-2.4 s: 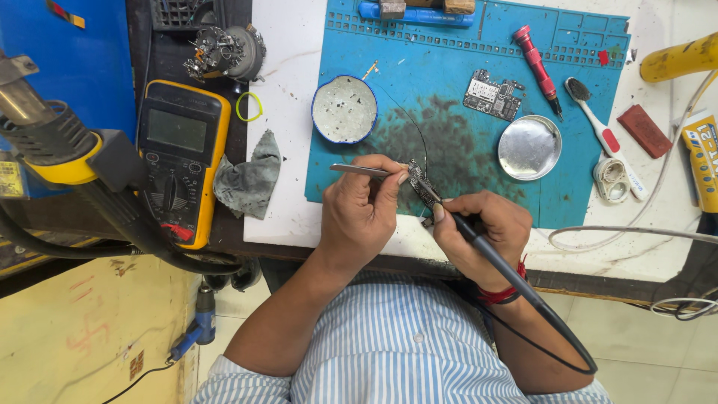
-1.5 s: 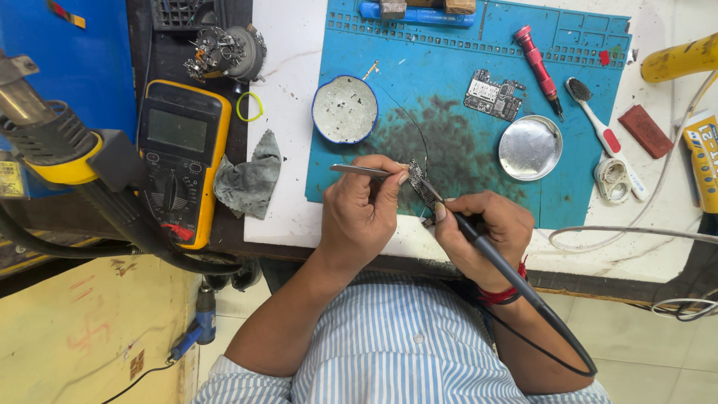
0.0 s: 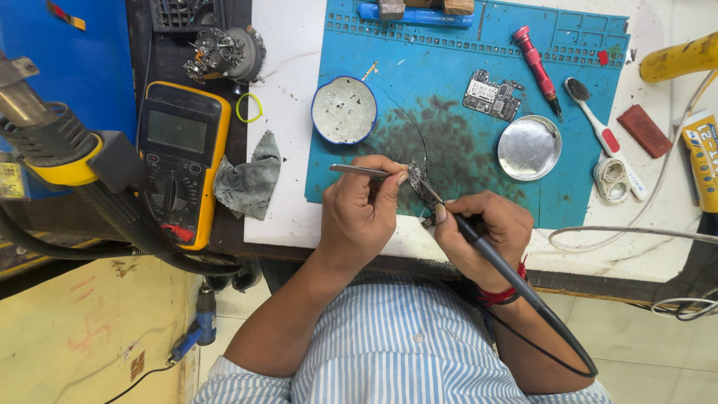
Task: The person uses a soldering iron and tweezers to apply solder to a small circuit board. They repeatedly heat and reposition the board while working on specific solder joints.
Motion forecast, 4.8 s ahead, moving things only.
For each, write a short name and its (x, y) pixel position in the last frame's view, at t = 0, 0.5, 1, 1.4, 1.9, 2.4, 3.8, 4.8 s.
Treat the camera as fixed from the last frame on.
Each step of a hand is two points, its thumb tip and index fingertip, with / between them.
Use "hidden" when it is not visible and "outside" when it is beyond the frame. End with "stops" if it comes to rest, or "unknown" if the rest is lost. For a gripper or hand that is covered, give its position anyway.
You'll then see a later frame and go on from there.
soldering iron with dark handle: (481, 244) (480, 243) (480, 244) (487, 247) (450, 217) (480, 238) (472, 252) (473, 249)
right hand: (441, 209)/(452, 205) (440, 210)/(451, 206) (440, 210)/(451, 206) (445, 206)/(455, 199) (431, 196)/(432, 172) (456, 214)/(462, 192) (438, 220)/(452, 219) (436, 217)/(449, 214)

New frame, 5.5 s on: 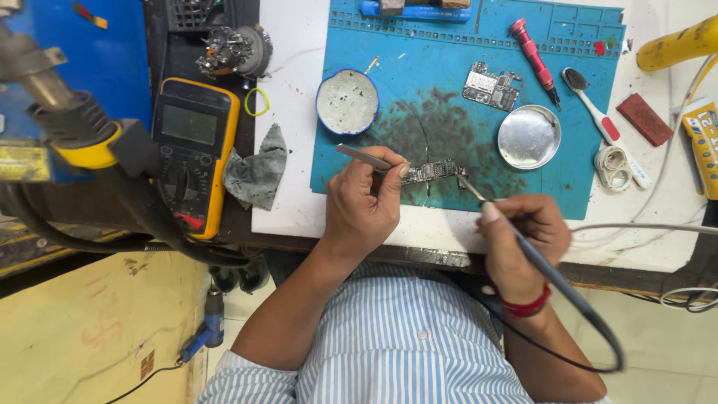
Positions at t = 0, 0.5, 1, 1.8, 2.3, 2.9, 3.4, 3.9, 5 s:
soldering iron with dark handle: (521, 240) (514, 257) (486, 222) (465, 198) (462, 202) (464, 203) (494, 208) (501, 218) (499, 221)
metal tweezers: (372, 160) (369, 153) (377, 158) (306, 126) (314, 120) (307, 122) (364, 152) (386, 164) (380, 160)
long narrow circuit board: (433, 171) (433, 171) (426, 171) (407, 173) stops
left hand: (403, 164)/(397, 162) (404, 158)/(396, 151) (408, 163)/(400, 158) (340, 119)/(329, 103) (346, 110)/(339, 99) (340, 111)/(333, 100) (400, 153)/(398, 147) (418, 160)/(413, 153) (412, 160)/(407, 156)
right hand: (491, 207)/(501, 205) (490, 231)/(492, 221) (466, 189)/(472, 167) (435, 177)/(446, 149) (430, 181)/(440, 153) (433, 180)/(444, 151) (462, 179)/(472, 169) (460, 189)/(471, 183) (456, 189)/(465, 186)

